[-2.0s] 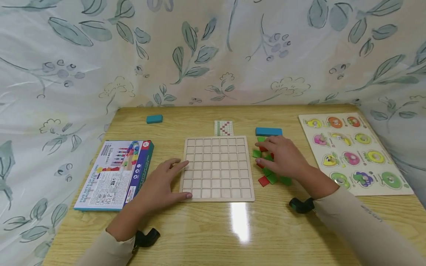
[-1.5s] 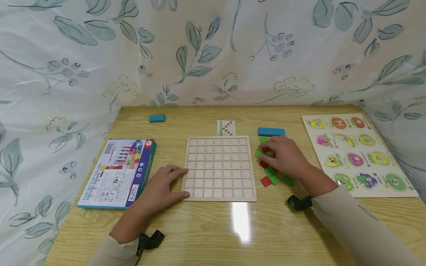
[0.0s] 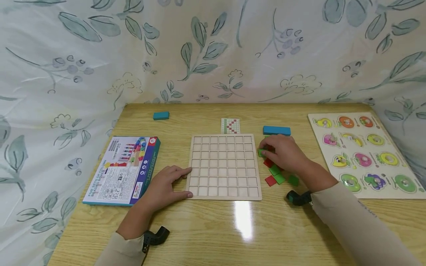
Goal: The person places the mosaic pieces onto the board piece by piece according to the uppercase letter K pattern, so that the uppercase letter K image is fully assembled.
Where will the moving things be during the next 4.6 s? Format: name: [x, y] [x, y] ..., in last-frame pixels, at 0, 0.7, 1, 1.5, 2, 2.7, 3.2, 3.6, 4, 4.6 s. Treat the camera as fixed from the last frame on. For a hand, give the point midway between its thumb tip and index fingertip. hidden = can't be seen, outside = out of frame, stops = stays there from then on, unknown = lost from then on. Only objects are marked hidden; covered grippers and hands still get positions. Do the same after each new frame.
green square mosaic tile: [261, 153] [258, 150] [251, 148] [239, 147] [221, 144] [208, 140] stops
right hand: [263, 151] [260, 147] [254, 145] [241, 142] [223, 140] [207, 135] [205, 136] [205, 138] [205, 137] [224, 137]

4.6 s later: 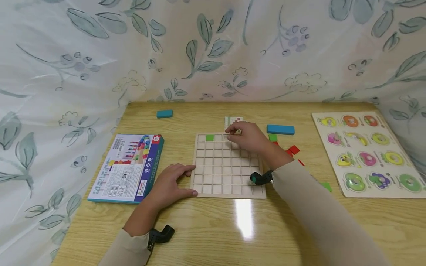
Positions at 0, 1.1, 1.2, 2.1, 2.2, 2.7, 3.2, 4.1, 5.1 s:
green square mosaic tile: [273, 137] [272, 138] [272, 137] [266, 138] [266, 138] [266, 138] [260, 137] [239, 138] [216, 143]
right hand: [228, 135] [272, 139] [274, 138] [267, 140] [267, 140] [267, 139] [261, 137] [239, 139] [215, 143]

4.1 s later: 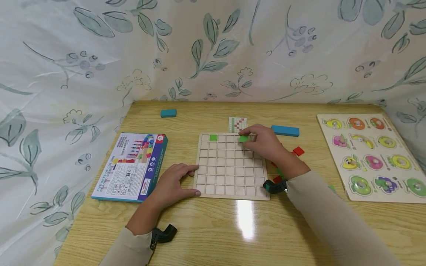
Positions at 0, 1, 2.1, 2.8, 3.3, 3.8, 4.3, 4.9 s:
green square mosaic tile: [243, 139] [220, 143] [213, 145] stops
right hand: [243, 139] [219, 143] [212, 146] [214, 145] [220, 153] [245, 159] [284, 167] [320, 177]

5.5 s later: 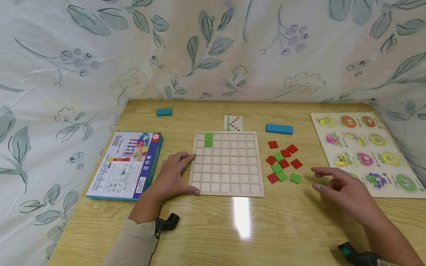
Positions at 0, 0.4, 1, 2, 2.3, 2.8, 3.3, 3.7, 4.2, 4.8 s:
green square mosaic tile: [296, 178] [296, 178] [296, 178] [295, 178] [297, 177] [290, 173] [278, 167] [266, 159] [246, 152] [227, 150]
right hand: [316, 177] [303, 178] [299, 182] [300, 182] [301, 181] [295, 176] [282, 169] [270, 163] [249, 154] [230, 153]

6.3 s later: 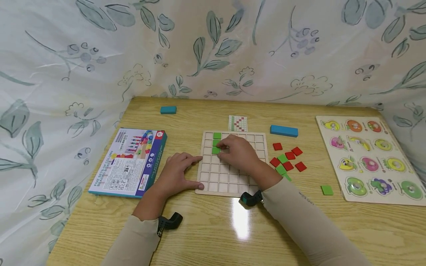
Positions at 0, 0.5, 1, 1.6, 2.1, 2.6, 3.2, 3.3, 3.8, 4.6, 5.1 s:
green square mosaic tile: [327, 190] [327, 190] [327, 190] [327, 190] [327, 190] [327, 190] [326, 189] [326, 189] [318, 184] [283, 170] [258, 162]
right hand: [219, 151] [221, 152] [243, 153] [270, 165] [307, 176] [325, 188] [328, 192] [327, 192] [321, 187] [285, 172] [259, 164]

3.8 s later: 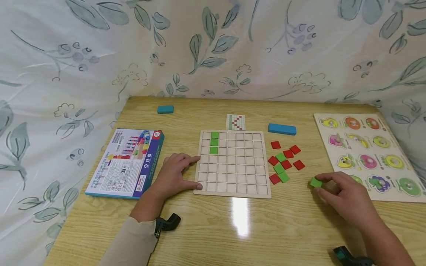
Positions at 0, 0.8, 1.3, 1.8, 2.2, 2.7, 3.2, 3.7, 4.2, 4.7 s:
green square mosaic tile: [316, 183] [280, 169] [255, 162] [228, 159] [217, 160] [214, 159] stops
right hand: [319, 185] [283, 171] [257, 163] [229, 160] [217, 161] [214, 160] [214, 161] [215, 160] [224, 164] [247, 172]

